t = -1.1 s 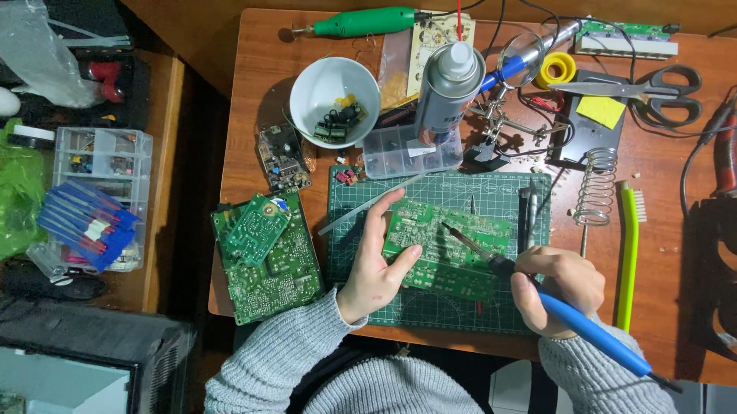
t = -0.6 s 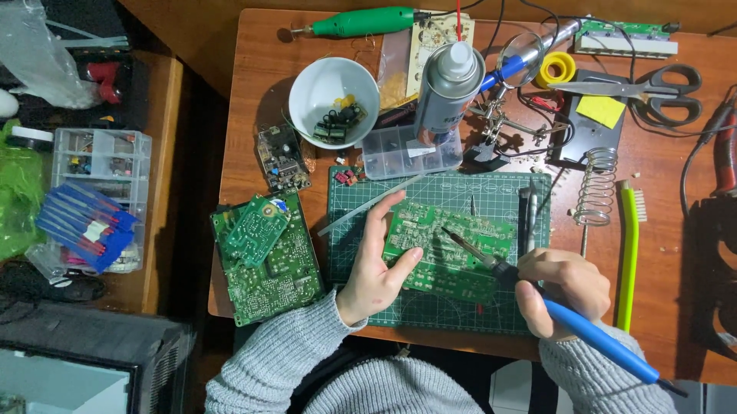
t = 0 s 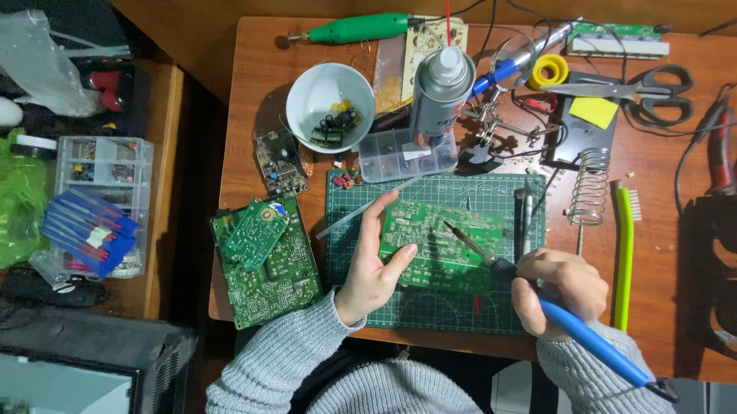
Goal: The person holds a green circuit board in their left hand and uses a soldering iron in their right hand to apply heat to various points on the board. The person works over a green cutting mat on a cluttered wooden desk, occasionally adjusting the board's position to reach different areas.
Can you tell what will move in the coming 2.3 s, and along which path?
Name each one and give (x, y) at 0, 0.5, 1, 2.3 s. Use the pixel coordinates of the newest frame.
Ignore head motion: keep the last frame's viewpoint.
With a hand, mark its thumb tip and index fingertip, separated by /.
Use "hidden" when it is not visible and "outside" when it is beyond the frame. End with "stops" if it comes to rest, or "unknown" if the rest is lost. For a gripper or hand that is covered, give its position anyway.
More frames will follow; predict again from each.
blue-handled soldering iron: (542, 304) (540, 276) (574, 304) (589, 223)
green rectangular circuit board: (442, 247) (436, 238) (435, 232) (454, 249)
left hand: (412, 245)/(392, 194) (419, 247)/(403, 193) (422, 250)/(402, 195) (436, 264)/(418, 204)
right hand: (518, 278)/(521, 277) (512, 251)/(521, 246) (557, 315)/(572, 288) (530, 259)/(588, 233)

